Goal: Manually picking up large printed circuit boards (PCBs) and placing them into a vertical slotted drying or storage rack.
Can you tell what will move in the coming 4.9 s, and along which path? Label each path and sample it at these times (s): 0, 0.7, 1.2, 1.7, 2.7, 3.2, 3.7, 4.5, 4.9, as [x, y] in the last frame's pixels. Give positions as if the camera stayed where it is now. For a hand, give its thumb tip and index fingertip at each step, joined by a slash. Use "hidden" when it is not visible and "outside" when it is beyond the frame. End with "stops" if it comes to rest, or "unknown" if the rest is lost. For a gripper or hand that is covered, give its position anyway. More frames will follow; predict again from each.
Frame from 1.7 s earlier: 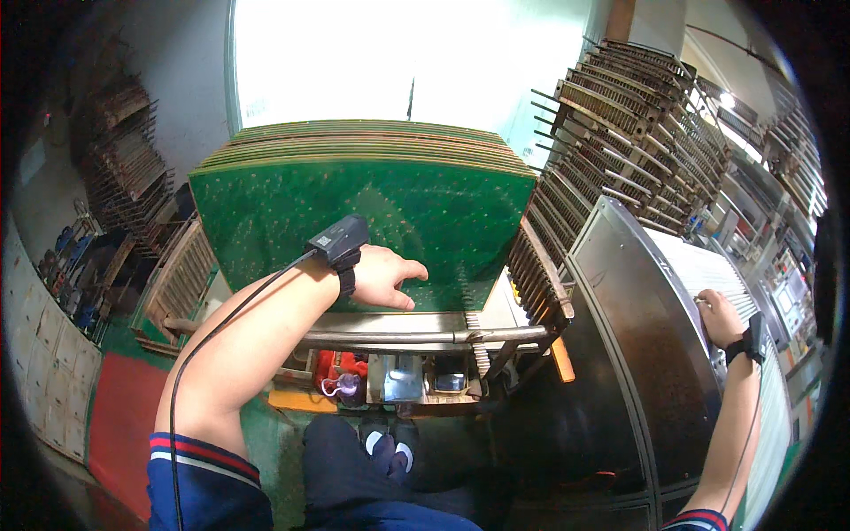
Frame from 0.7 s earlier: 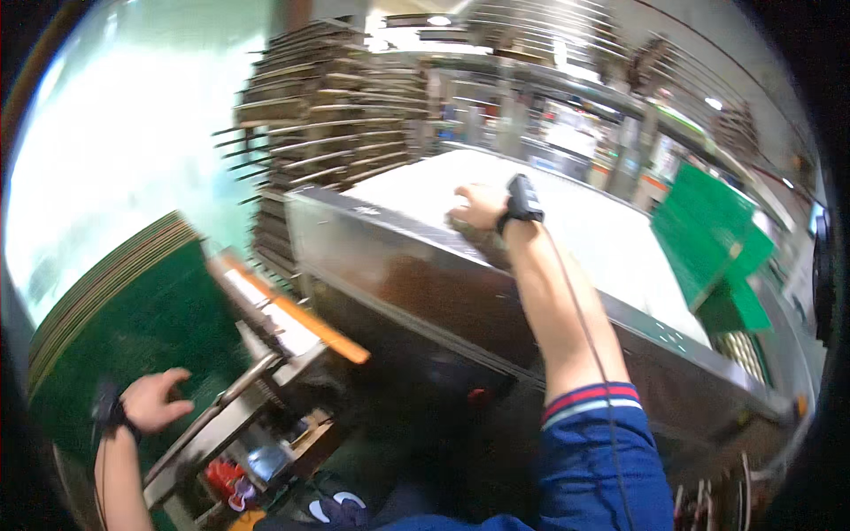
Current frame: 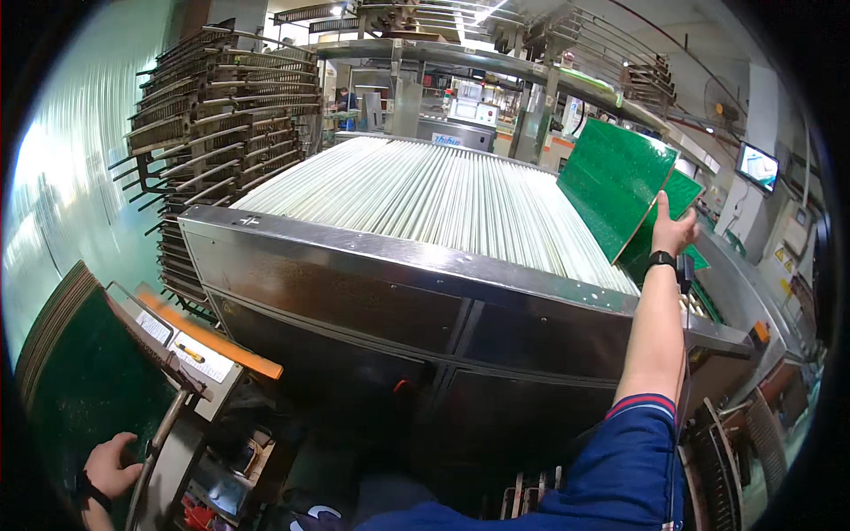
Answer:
large green circuit board: [615, 186] [619, 184] [602, 141] [116, 184] hidden [28, 356] [33, 368] [37, 377] [67, 403]
left hand: [139, 472]/[129, 440] [141, 475]/[129, 444] [142, 448]/[132, 417] unknown
right hand: [661, 192]/[692, 200] [645, 190]/[649, 206] [664, 179]/[666, 164] [437, 72]/[437, 46] [59, 169]/[62, 183] [70, 207]/[71, 215] [88, 233]/[86, 241] [97, 186]/[93, 194] [108, 240]/[104, 231]

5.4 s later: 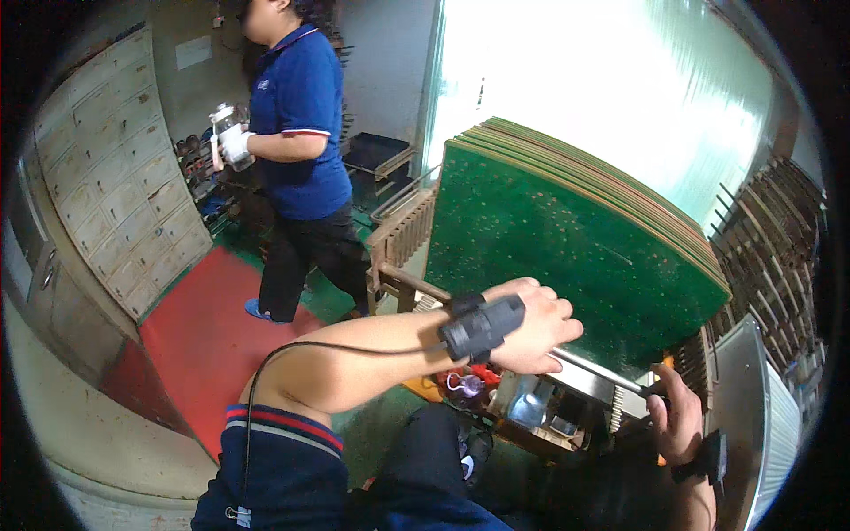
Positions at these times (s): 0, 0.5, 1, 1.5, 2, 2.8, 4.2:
slotted metal rack holding boards: [538, 325] [549, 289] [553, 275] stops
left hand: [550, 370]/[562, 335] [563, 304]/[562, 272] [570, 273]/[558, 254] [592, 274]/[586, 256] [586, 282]/[579, 266] [584, 278]/[578, 262] [576, 270]/[575, 255]
right hand: [654, 398]/[656, 375] [635, 338]/[636, 335] [736, 373]/[733, 370] unknown

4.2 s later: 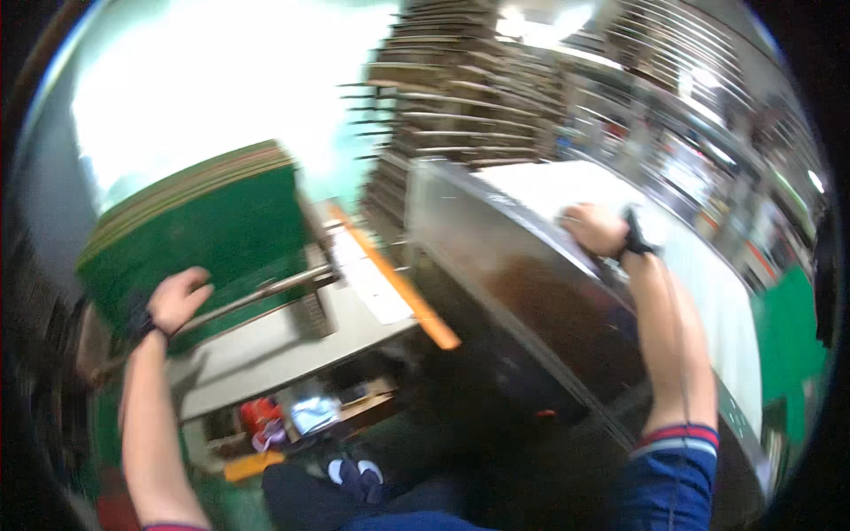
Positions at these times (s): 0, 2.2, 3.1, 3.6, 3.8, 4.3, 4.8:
large green circuit board: [790, 339] [793, 343] [619, 231] [216, 153] [175, 163] [161, 183] [160, 185]
left hand: [207, 292]/[204, 278] [180, 282]/[184, 274] [188, 213]/[186, 197] [46, 203]/[56, 189] [48, 226]/[55, 210] [65, 244]/[68, 238] [62, 253]/[58, 258]

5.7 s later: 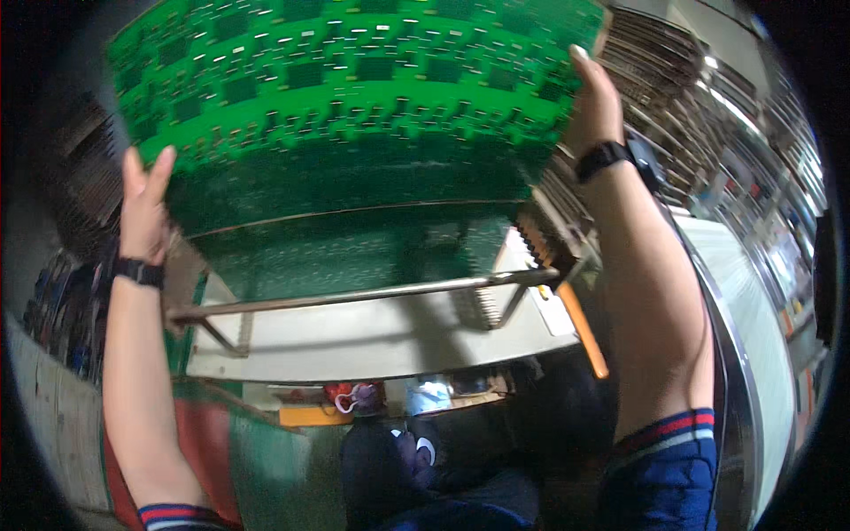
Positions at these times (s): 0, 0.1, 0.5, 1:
large green circuit board: [361, 106] [351, 118] [339, 201] [369, 211]
left hand: [167, 149]/[162, 128] [174, 148]/[168, 132] [162, 138]/[150, 130] [363, 119]/[364, 57]
right hand: [578, 53]/[564, 54] [577, 64]/[552, 62] [622, 88]/[608, 85] [705, 277]/[706, 264]

